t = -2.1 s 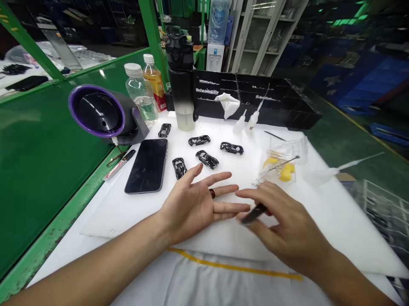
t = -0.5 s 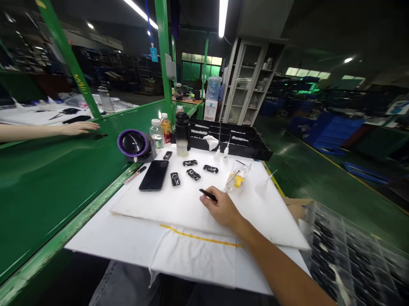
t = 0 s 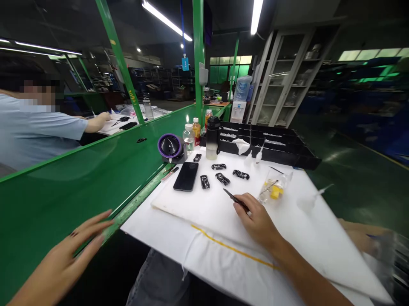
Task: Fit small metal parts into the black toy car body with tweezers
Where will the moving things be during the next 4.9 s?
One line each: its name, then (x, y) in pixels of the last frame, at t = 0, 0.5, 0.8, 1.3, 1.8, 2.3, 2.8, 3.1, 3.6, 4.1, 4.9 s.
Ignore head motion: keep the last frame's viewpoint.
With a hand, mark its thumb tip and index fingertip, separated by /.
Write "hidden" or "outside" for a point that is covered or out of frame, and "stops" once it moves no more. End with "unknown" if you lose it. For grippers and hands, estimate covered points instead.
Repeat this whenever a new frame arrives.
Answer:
black tweezers: (236, 201) (237, 197) (238, 194) (239, 190) (292, 202) (284, 203) (287, 207) (288, 207) (284, 207) (278, 204) (275, 210)
black toy car body: (142, 140) (142, 140) (143, 137) (130, 150) (209, 241) (224, 248) (222, 236) (217, 220) stops
small silver metal part: hidden hidden hidden hidden hidden hidden hidden hidden hidden (253, 210) (247, 218)
left hand: (117, 229)/(121, 216) (138, 145)/(135, 140) (150, 138)/(149, 136) (134, 149)/(132, 143) (204, 242)/(200, 241) (218, 253)/(233, 247) (214, 241)/(228, 232) (212, 225)/(223, 220) (213, 225)/(223, 224) (214, 225)/(224, 215) (213, 225)/(224, 215)

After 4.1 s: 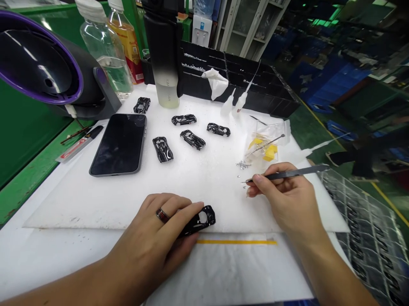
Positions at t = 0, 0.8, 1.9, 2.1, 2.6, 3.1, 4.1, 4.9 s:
black tweezers: (287, 174) (280, 182) (284, 179) (280, 179) (280, 178) (278, 179) (254, 203) (258, 204)
small silver metal part: (244, 184) (235, 195) (238, 192) (238, 192) (236, 192) (236, 191) (212, 218) (211, 217)
left hand: (189, 225)/(204, 206) (188, 226)/(203, 206) (187, 222)/(205, 208) (187, 222)/(205, 208) (187, 223)/(204, 208) (186, 223)/(204, 207) (191, 225)/(204, 224) (191, 226)/(205, 223)
right hand: (254, 173)/(264, 175) (242, 186)/(250, 186) (246, 182)/(257, 182) (244, 183)/(256, 182) (244, 183)/(254, 182) (243, 182)/(254, 181) (222, 214)/(236, 211) (225, 215)/(229, 212)

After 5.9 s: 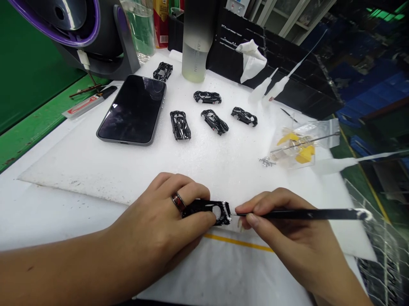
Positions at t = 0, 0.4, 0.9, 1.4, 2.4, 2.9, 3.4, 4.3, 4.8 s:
black tweezers: (300, 214) (298, 214) (302, 212) (326, 210) (310, 202) (310, 202) (306, 201) (304, 201) (300, 201)
small silver metal part: (227, 212) (228, 211) (230, 211) (246, 199) (240, 199) (239, 199) (236, 199) (234, 197) (233, 196)
right hand: (246, 213)/(255, 217) (242, 213)/(249, 213) (248, 209)/(256, 211) (259, 203)/(267, 205) (254, 199)/(257, 196) (254, 197)/(258, 196) (251, 198)/(255, 195) (251, 195)/(256, 194) (249, 196)/(252, 194)

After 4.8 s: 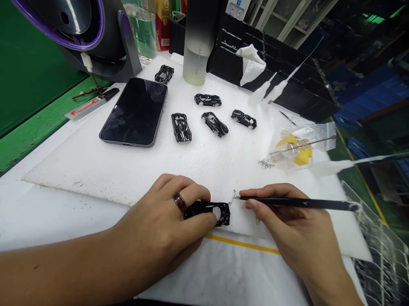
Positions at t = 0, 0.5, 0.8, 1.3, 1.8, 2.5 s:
black tweezers: (297, 202) (296, 202) (291, 200) (296, 201) (290, 208) (290, 211)
small silver metal part: (233, 197) (230, 196) (229, 196) (231, 196) (227, 215) (226, 215)
right hand: (248, 197)/(252, 195) (247, 196)/(252, 194) (246, 195)/(251, 194) (249, 196)/(257, 197) (242, 211)/(251, 212) (242, 213)/(248, 213)

